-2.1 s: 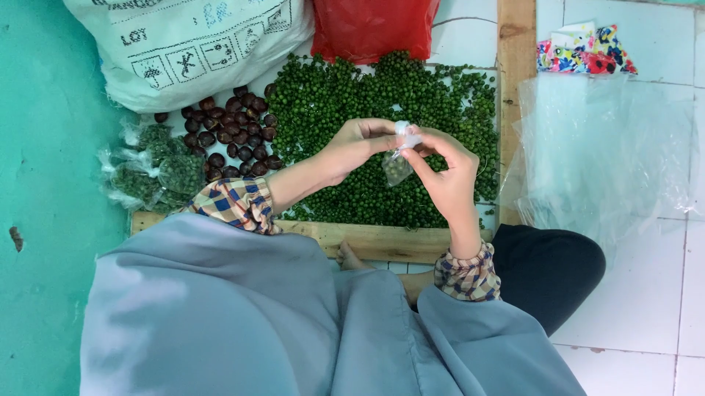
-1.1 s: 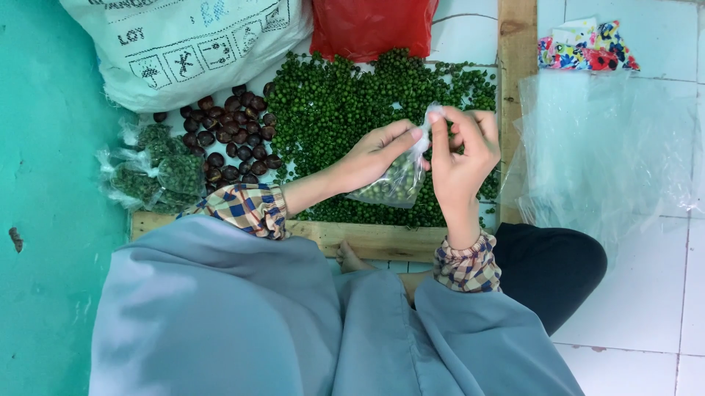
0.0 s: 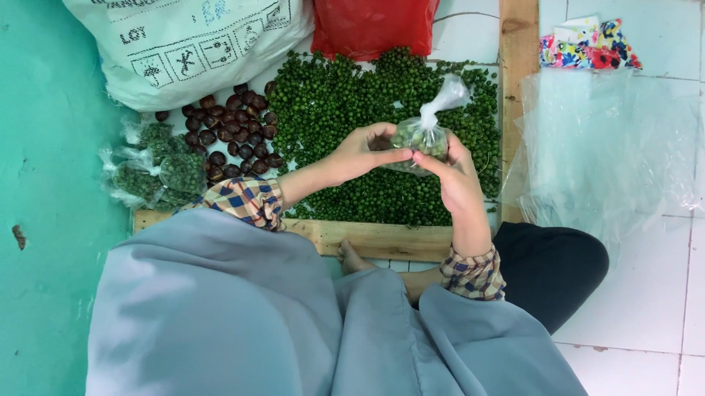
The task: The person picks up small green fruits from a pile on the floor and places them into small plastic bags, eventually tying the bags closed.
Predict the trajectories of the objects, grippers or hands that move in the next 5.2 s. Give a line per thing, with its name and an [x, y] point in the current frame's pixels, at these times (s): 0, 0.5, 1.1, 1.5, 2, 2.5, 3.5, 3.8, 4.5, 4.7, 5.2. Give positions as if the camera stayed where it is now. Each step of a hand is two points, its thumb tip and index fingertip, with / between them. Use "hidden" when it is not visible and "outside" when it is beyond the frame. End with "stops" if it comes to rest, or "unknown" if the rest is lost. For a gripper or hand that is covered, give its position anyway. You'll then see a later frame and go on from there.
knotted plastic bag of green fruits: [422, 137] [411, 155] [404, 139] [416, 136] [393, 151] [390, 171] [381, 156] [356, 147] [224, 162] [195, 166] [184, 121]
left hand: [412, 153]/[409, 144] [416, 144]/[399, 153] [398, 154]/[391, 145] [403, 159]/[401, 151] [386, 167]/[392, 151] [402, 153]/[393, 167] [370, 136]/[377, 131] [334, 139]/[344, 153] [216, 184]/[213, 173] [191, 183]/[189, 178] [193, 182]/[176, 162]
right hand: [413, 154]/[419, 134] [425, 133]/[412, 139] [397, 164]/[402, 142] [408, 152]/[410, 143] [398, 152]/[389, 147] [403, 143]/[398, 149] [380, 144]/[380, 128] [328, 134]/[353, 113] [209, 167]/[198, 154] [180, 171]/[170, 157] [174, 135]/[176, 123]

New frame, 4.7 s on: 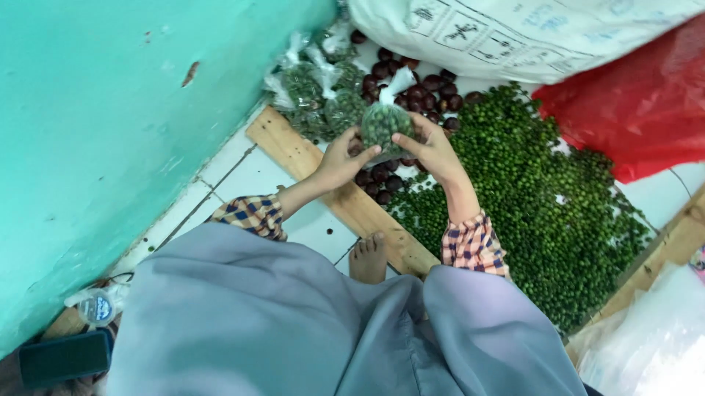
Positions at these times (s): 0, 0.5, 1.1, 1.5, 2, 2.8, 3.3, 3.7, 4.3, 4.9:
knotted plastic bag of green fruits: [386, 126] [391, 67] [367, 74] stops
small clear plastic bag: hidden hidden hidden hidden hidden hidden hidden hidden [643, 327] [619, 320]
left hand: [383, 147]/[373, 134] [353, 127]/[355, 99] [347, 149]/[354, 110] [373, 142]/[379, 105] [451, 177]/[472, 134] [580, 314]/[621, 292] [592, 332]/[622, 326] [582, 332]/[605, 330] [649, 330]/[648, 314] [665, 330]/[649, 321]
right hand: [392, 135]/[390, 113] [379, 76]/[397, 71] [360, 104]/[369, 76] [375, 110]/[380, 86] [473, 145]/[482, 123] [640, 310]/[649, 298] [632, 350]/[650, 347] [603, 337]/[621, 331] [629, 355]/[641, 354] [662, 350]/[658, 340]

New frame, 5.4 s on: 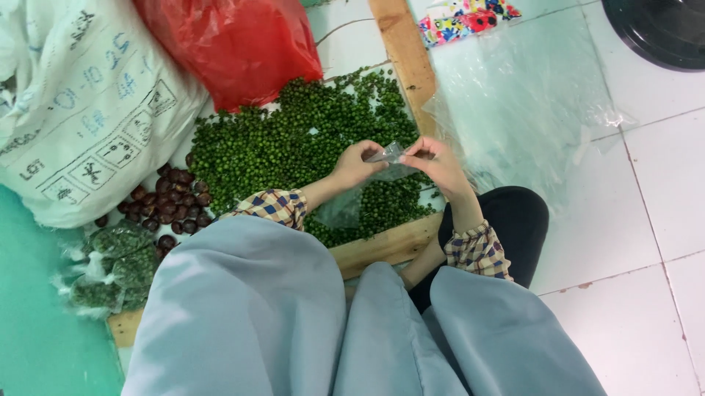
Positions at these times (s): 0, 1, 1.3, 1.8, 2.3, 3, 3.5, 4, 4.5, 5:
small clear plastic bag: [372, 176] [298, 178] [292, 183] [286, 194] [262, 186] [210, 190] [256, 195] [268, 187] [268, 208] [291, 199]
cluster of small green fruits: hidden hidden hidden hidden hidden hidden [299, 185] [307, 164] [280, 193] hidden
left hand: [389, 166]/[385, 152] [283, 186]/[291, 187] [291, 192]/[290, 201] [279, 194]/[281, 191] [258, 189]/[259, 188] [201, 198]/[205, 197] [254, 196]/[255, 202] [265, 187]/[266, 194] [276, 191]/[285, 199] [287, 192]/[284, 199]
right hand: [401, 156]/[406, 156] [318, 177]/[315, 179] [296, 204]/[305, 191] [284, 197]/[301, 201] [262, 183]/[269, 190] [281, 172]/[266, 153] [289, 193]/[293, 182] [317, 174]/[319, 163] [285, 193]/[278, 187] [299, 194]/[305, 192]

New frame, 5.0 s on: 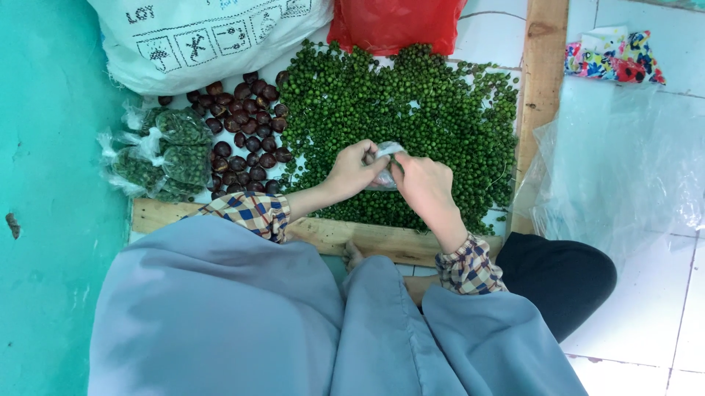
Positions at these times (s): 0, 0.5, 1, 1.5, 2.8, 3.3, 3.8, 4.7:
small clear plastic bag: [386, 165] [392, 139] [375, 130] [384, 143] [359, 115] [371, 137] [392, 148] [367, 118]
cluster of small green fruits: hidden hidden hidden hidden hidden [407, 155] [440, 154] hidden
left hand: [390, 157]/[381, 163] [387, 133]/[378, 135] [361, 119]/[359, 128] [376, 138]/[370, 142] [343, 103]/[341, 107] [360, 124]/[357, 126] [381, 135]/[377, 135] [353, 101]/[352, 103]
right hand: [394, 164]/[398, 165] [413, 141]/[409, 131] [388, 161]/[388, 144] [440, 145]/[430, 156] [378, 172]/[374, 147] [402, 157]/[396, 149] [443, 158]/[431, 146] [425, 144]/[424, 138]

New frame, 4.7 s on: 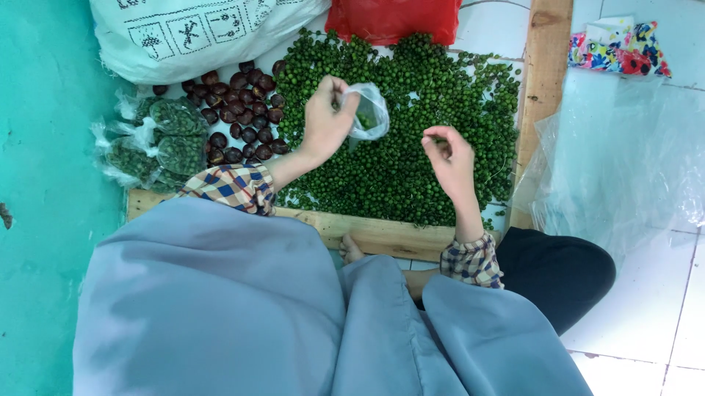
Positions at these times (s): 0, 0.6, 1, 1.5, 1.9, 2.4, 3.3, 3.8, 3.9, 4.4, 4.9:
small clear plastic bag: [367, 112] [370, 145] [384, 136] [418, 152] [407, 149] [411, 156] [389, 113] [396, 138] [404, 148] [402, 137] [400, 132]
cluster of small green fruits: hidden hidden [440, 158] [441, 159] [456, 159] [420, 148] hidden hidden hidden hidden hidden
left hand: [353, 94]/[352, 96] [368, 133]/[359, 133] [378, 123]/[370, 126] [413, 138]/[406, 140] [402, 130]/[396, 134] [409, 132]/[404, 135] [384, 93]/[380, 95] [391, 118]/[386, 121] [402, 127]/[396, 129] [397, 114]/[393, 124] [398, 109]/[395, 114]
right hand: [426, 139]/[425, 133] [398, 159]/[398, 152] [448, 150]/[441, 143] [458, 148]/[451, 141] [463, 149]/[459, 141] [427, 147]/[427, 136] [407, 170]/[402, 160] [453, 150]/[440, 138] [448, 152]/[439, 139] [450, 138]/[443, 129] [431, 169]/[428, 164]

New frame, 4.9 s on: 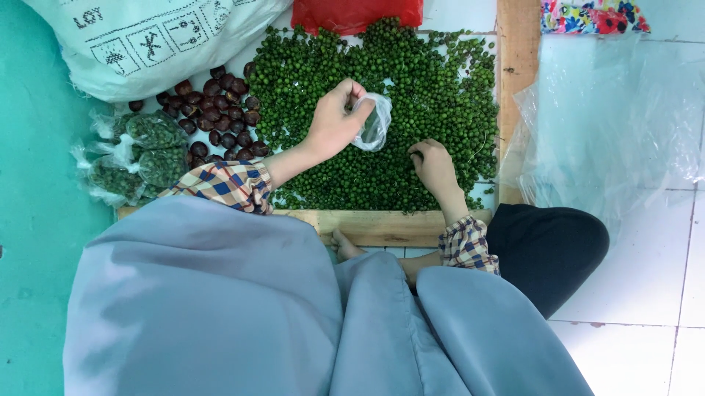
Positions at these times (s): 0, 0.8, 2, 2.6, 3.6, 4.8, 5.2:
small clear plastic bag: [371, 122] [381, 141] [380, 144] [391, 147] [327, 102] [344, 138] [350, 142]
left hand: [366, 99]/[364, 104] [379, 121]/[374, 126] [379, 122]/[376, 127] [388, 132]/[384, 137] [313, 84]/[309, 94] [337, 126]/[335, 127] [342, 131]/[342, 133]
right hand: [414, 156]/[410, 151] [449, 139]/[445, 141] [404, 148]/[400, 134] [408, 137]/[424, 124] [395, 119]/[388, 109] [415, 145]/[405, 123] [411, 141]/[400, 133]

